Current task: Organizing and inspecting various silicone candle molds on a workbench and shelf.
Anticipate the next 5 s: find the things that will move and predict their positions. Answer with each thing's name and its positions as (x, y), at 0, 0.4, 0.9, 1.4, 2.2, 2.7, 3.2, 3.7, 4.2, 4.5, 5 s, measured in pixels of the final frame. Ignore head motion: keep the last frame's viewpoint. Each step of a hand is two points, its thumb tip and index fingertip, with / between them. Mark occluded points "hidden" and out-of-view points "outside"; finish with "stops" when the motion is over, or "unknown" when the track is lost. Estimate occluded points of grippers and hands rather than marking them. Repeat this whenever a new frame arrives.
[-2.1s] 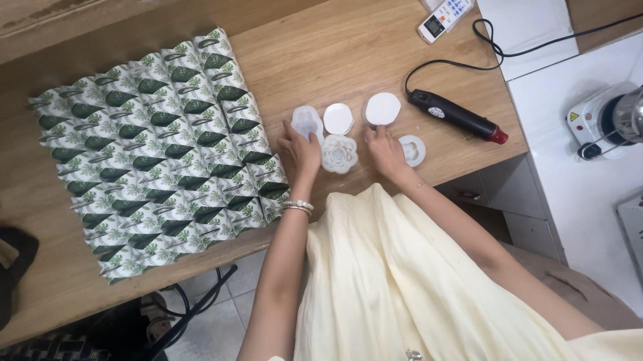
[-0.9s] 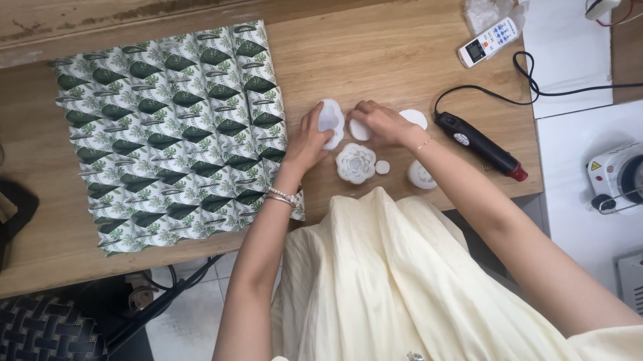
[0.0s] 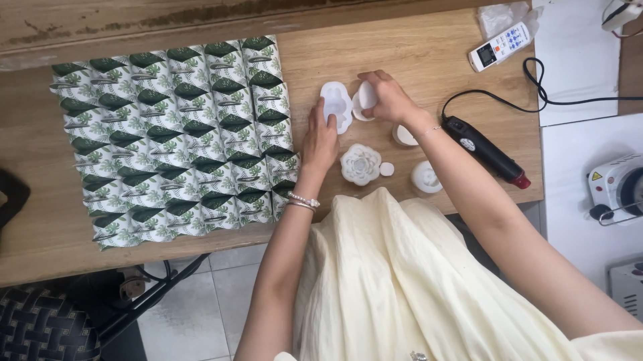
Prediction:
translucent oval scalloped mold: (336, 107) (336, 103) (336, 106) (331, 105) (329, 93) stops
medium round white mold: (368, 99) (364, 101) (366, 99) (362, 84) (360, 78) stops
large round white mold: (407, 133) (407, 133) (407, 133) (407, 133) (415, 136) (412, 120) (395, 74) stops
rose-shaped silicone mold: (361, 164) (361, 164) (361, 164) (361, 164) (361, 164) (361, 164) (361, 164) (357, 162) (344, 138) (337, 130) (340, 130)
tiny round white mold: (387, 169) (387, 169) (387, 169) (387, 169) (387, 169) (387, 169) (387, 169) (382, 167) (373, 130) (359, 108) (358, 110)
left hand: (331, 136)/(332, 117) (337, 137)/(334, 115) (336, 132)/(336, 110) (345, 134)/(333, 111) (353, 142)/(338, 116) (328, 178)/(319, 162) (342, 180)/(336, 160) (360, 188)/(359, 136) (351, 161)/(340, 119) (347, 151)/(331, 107) (358, 156)/(335, 111)
right hand: (365, 116)/(358, 79) (360, 120)/(357, 86) (361, 120)/(357, 83) (353, 104)/(364, 66) (405, 151)/(404, 104) (405, 139)/(403, 104) (389, 96)/(389, 58) (378, 173)/(374, 144) (368, 142)/(369, 125) (354, 118)/(357, 101) (394, 138)/(396, 109)

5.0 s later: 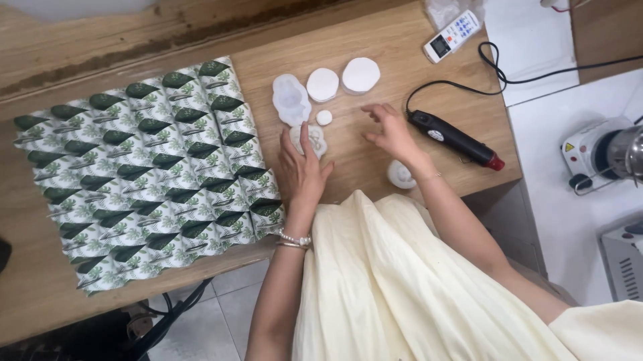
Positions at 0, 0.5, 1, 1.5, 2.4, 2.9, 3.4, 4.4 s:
round mold with flower cavity: (402, 174) (407, 168) (355, 112) (353, 115) (375, 115) stops
left hand: (333, 162)/(302, 123) (336, 177)/(320, 159) (321, 180)/(314, 180) (329, 180)/(321, 166) (331, 121)/(331, 111) (342, 127)/(345, 120) stops
right hand: (365, 140)/(363, 112) (397, 183)/(397, 152) (352, 131)/(350, 95) (346, 136)/(350, 92) (364, 134)/(390, 87) (378, 152)/(398, 119) (390, 178)/(395, 153) (389, 184)/(391, 163)

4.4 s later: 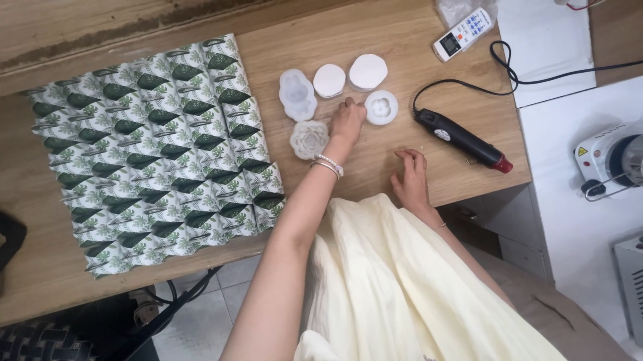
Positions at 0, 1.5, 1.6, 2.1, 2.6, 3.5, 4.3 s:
rose-shaped silicone mold: (309, 139) (311, 136) (308, 137) (327, 132) (343, 114) stops
tiny round white mold: hidden (351, 123) (355, 127) (373, 147) (392, 168) hidden (317, 130)
left hand: (353, 115)/(355, 109) (325, 153)/(303, 118) (320, 155)/(294, 118) (338, 151)/(314, 116) (353, 136)/(335, 94) (300, 196)/(293, 187) (301, 95)/(283, 100)
right hand: (395, 175)/(397, 153) (361, 143)/(352, 121) (355, 137)/(342, 115) (366, 154)/(362, 136) (390, 175)/(390, 153) (315, 136)/(308, 128) (406, 198)/(411, 206)

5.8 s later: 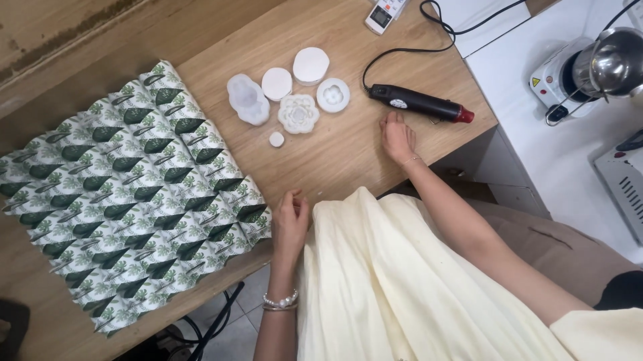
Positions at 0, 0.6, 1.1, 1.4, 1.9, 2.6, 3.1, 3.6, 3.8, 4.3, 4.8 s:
tiny round white mold: (276, 139) (278, 137) (275, 141) (272, 140) (274, 139) (268, 143) (259, 165) stops
left hand: (303, 197)/(298, 189) (285, 150)/(266, 134) (280, 149)/(267, 137) (276, 147)/(261, 133) (282, 146)/(269, 136) (286, 149)/(258, 136) (291, 208)/(290, 177) (339, 210)/(321, 178) (276, 174)/(272, 158) (293, 202)/(321, 186) (330, 260)/(310, 234)
right hand: (382, 122)/(387, 121) (425, 190)/(429, 188) (411, 194)/(412, 182) (386, 174)/(385, 165) (367, 177)/(364, 169) (351, 176)/(353, 173) (319, 163)/(304, 146) (338, 142)/(276, 150) (384, 182)/(340, 129) (312, 250)/(281, 227) (323, 211)/(312, 198)

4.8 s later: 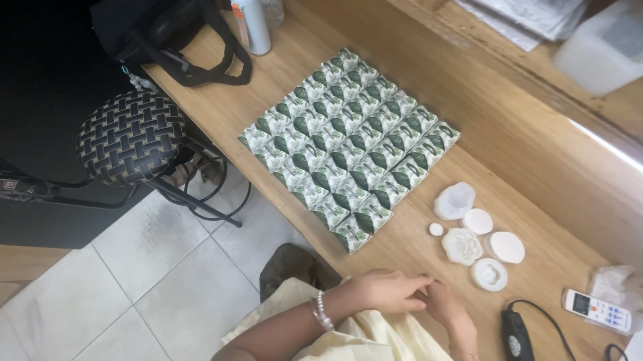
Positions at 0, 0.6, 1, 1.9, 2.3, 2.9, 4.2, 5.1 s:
translucent oval scalloped mold: (454, 201) (454, 201) (454, 201) (484, 195) (477, 205) (480, 193) (507, 203) (536, 177)
medium round white mold: (477, 222) (477, 222) (477, 222) (477, 222) (487, 219) (498, 218) hidden (549, 198)
large round white mold: (505, 247) (505, 247) (505, 247) (523, 245) (516, 258) (516, 258) (516, 258) (522, 257)
left hand: (416, 306)/(421, 281) (310, 222)/(309, 202) (312, 213)/(319, 196) (465, 221)/(487, 191) (456, 223)/(473, 205) (454, 207)/(459, 207) (461, 207)/(468, 202) (470, 242)/(483, 225)
right hand: (414, 287)/(418, 273) (382, 264)/(395, 261) (377, 264)/(391, 270) (503, 235)/(524, 229) (472, 226)/(497, 208) (470, 224)/(496, 210) (481, 214)/(506, 203) (512, 265)/(547, 242)

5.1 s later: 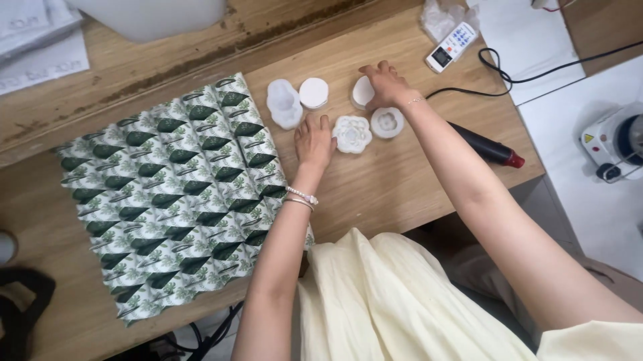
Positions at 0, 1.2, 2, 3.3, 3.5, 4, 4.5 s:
large round white mold: (367, 91) (345, 85) (344, 69) stops
rose-shaped silicone mold: (352, 134) (352, 134) (350, 124) (321, 118) stops
tiny round white mold: (323, 149) (323, 149) (319, 137) (298, 132) stops
round mold with flower cavity: (387, 121) (387, 121) (387, 121) (382, 110) (379, 110) (350, 105) (359, 123)
left hand: (336, 139)/(324, 121) (322, 142)/(312, 113) (320, 143)/(312, 130) (316, 173)/(301, 158) (295, 215)/(281, 202) (289, 234)/(275, 222) (295, 229)/(275, 195)
right hand: (370, 111)/(360, 68) (342, 94)/(337, 61) (353, 149)/(335, 106) (384, 131)/(372, 96) (379, 128)/(370, 96) (347, 125)/(345, 87) (370, 142)/(356, 101)

